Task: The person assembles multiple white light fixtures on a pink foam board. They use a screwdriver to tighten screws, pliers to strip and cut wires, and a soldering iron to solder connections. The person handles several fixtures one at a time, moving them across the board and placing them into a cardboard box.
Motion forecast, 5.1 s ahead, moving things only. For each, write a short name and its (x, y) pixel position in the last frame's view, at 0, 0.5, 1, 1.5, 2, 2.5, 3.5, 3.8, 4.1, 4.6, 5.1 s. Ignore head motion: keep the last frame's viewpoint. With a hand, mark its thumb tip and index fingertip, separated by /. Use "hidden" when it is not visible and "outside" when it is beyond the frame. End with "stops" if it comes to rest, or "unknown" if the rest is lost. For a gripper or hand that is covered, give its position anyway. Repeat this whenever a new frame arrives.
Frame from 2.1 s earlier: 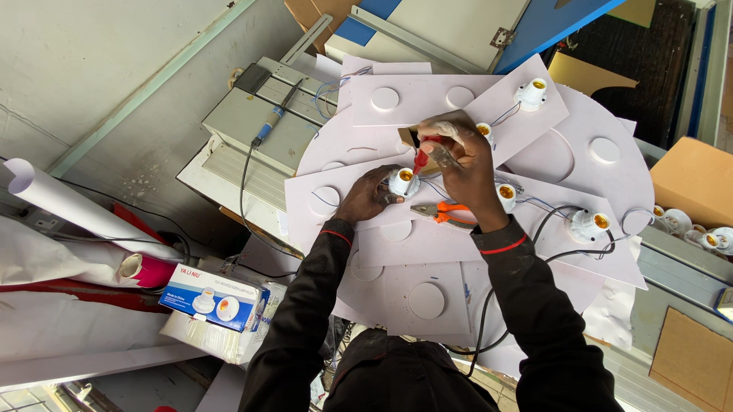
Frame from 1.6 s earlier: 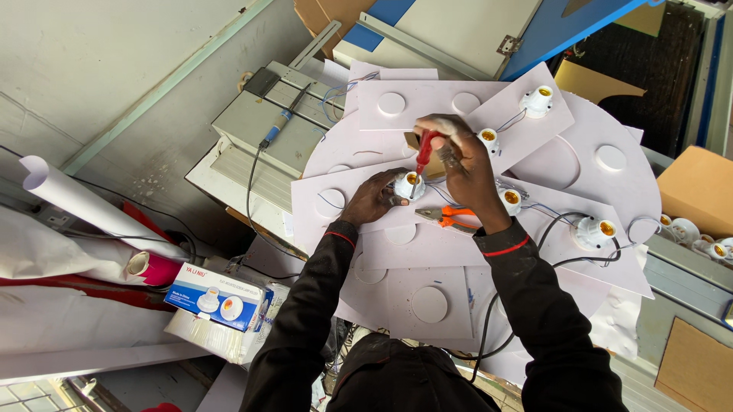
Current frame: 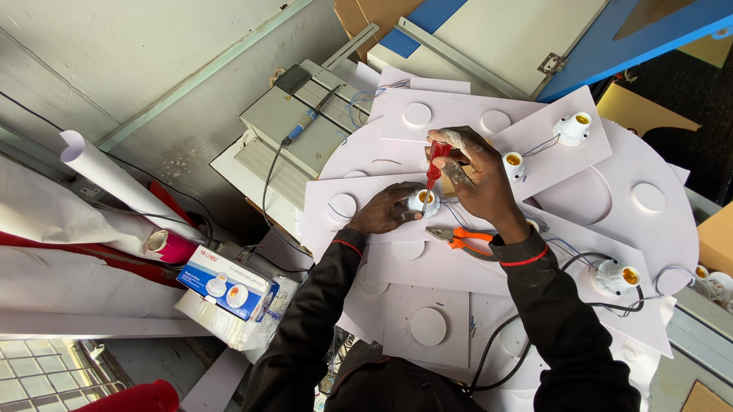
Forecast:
red-handled screwdriver: (434, 171) (436, 173) (432, 173) (440, 178) (439, 180) (436, 180) (436, 184) (442, 182) stops
right hand: (437, 157)/(431, 136) (440, 159)/(437, 137) (432, 161)/(427, 138) (439, 171)/(442, 137) (443, 171)/(441, 140) (436, 173)/(435, 141) (436, 182)/(433, 146) (445, 179)/(443, 141) (445, 184)/(439, 150) (445, 189)/(439, 156) (446, 175)/(445, 141)

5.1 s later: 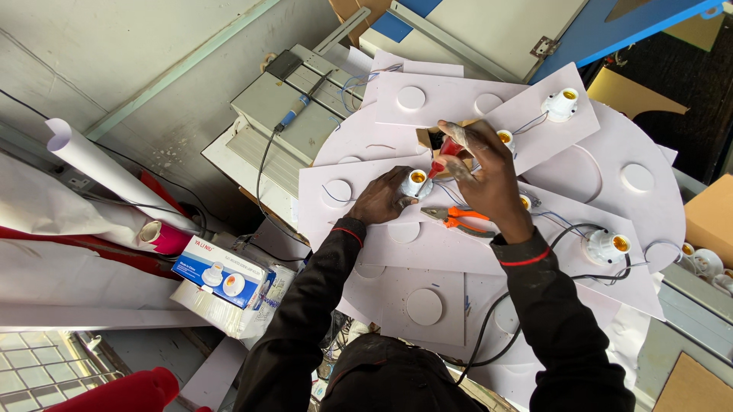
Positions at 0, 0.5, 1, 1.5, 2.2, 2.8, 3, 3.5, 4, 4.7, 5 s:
red-handled screwdriver: (442, 160) (441, 163) (459, 161) (434, 159) (437, 148) (441, 152) (438, 152) (441, 152) (444, 143) (441, 153) (444, 152)
right hand: (442, 154)/(441, 119) (438, 159)/(437, 124) (449, 162)/(468, 124) (438, 160)/(430, 136) (437, 163)/(442, 135) (439, 149)/(444, 129) (448, 139)/(438, 127) (438, 144)/(442, 118) (444, 139)/(447, 108) (440, 149)/(441, 120) (442, 149)/(443, 120)

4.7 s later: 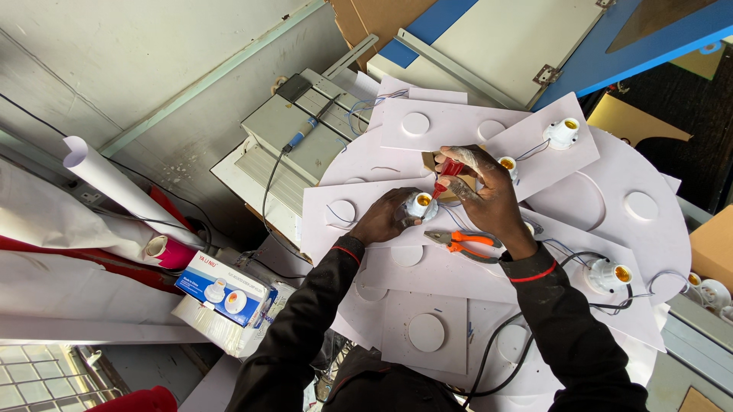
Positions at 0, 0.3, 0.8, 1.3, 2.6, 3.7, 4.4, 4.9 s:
right hand: (441, 179)/(442, 152) (443, 180)/(444, 152) (438, 182)/(438, 158) (435, 188)/(430, 159) (436, 185)/(431, 150) (442, 181)/(434, 143) (440, 175)/(437, 145) (434, 187)/(427, 155)

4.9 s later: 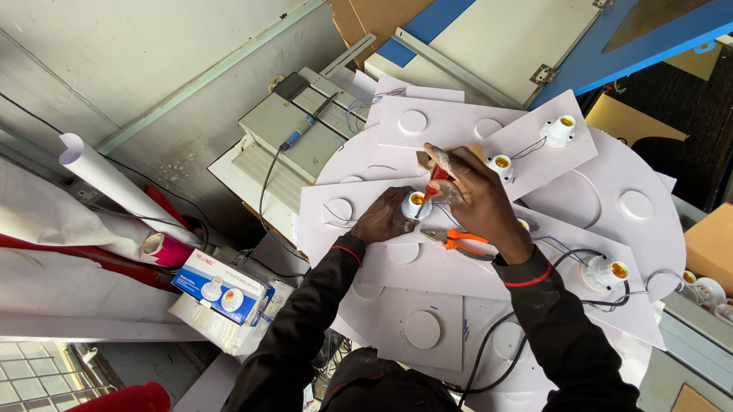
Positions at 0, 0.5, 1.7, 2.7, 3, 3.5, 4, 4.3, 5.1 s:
red-handled screwdriver: (434, 184) (436, 184) (492, 134) (515, 171) (518, 173) (512, 168) (519, 166) (517, 171) (521, 174)
right hand: (430, 182)/(422, 149) (428, 178)/(424, 149) (521, 111)/(538, 98) (451, 164)/(450, 164) (452, 166)/(451, 164) (446, 165)/(447, 162) (459, 160)/(452, 154) (456, 159)/(455, 153) (459, 155)/(456, 149)

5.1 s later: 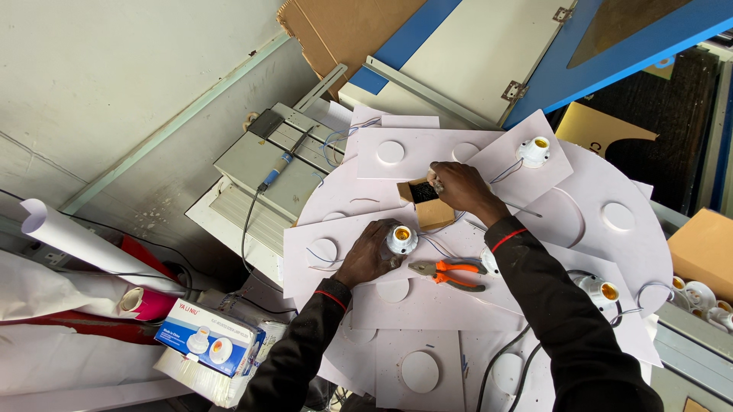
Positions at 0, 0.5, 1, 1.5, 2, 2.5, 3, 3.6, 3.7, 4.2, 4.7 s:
red-handled screwdriver: (502, 203) (486, 235) (481, 229) (473, 218) (470, 224) (447, 157) (428, 167) (426, 169) (426, 162) (407, 169) (404, 173)
right hand: (439, 188)/(435, 181) (409, 224)/(410, 223) (414, 228)/(415, 228) (409, 225)/(415, 227) (422, 234)/(410, 230) (457, 142)/(461, 142) (437, 148)/(436, 149) (429, 153)/(428, 148) (417, 163)/(420, 137) (410, 179)/(396, 129) (395, 172)/(391, 137)

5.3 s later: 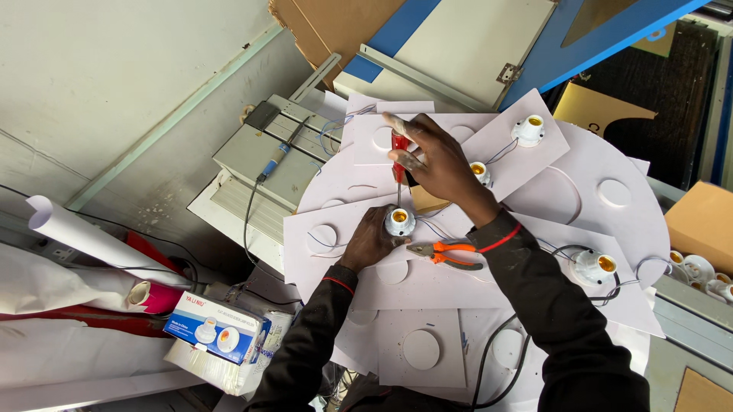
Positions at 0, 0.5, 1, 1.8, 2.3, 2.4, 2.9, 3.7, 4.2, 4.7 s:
red-handled screwdriver: (399, 162) (402, 166) (404, 167) (405, 168) (406, 165) (404, 164) (414, 145) (409, 152) (400, 163) (415, 152)
right hand: (391, 153)/(389, 118) (390, 159)/(388, 129) (396, 156)/(390, 126) (395, 162)/(392, 132) (392, 160)/(389, 132) (396, 161)/(383, 136) (405, 159)/(393, 131) (412, 168)/(390, 147) (413, 167)/(389, 145) (415, 157)/(411, 130)

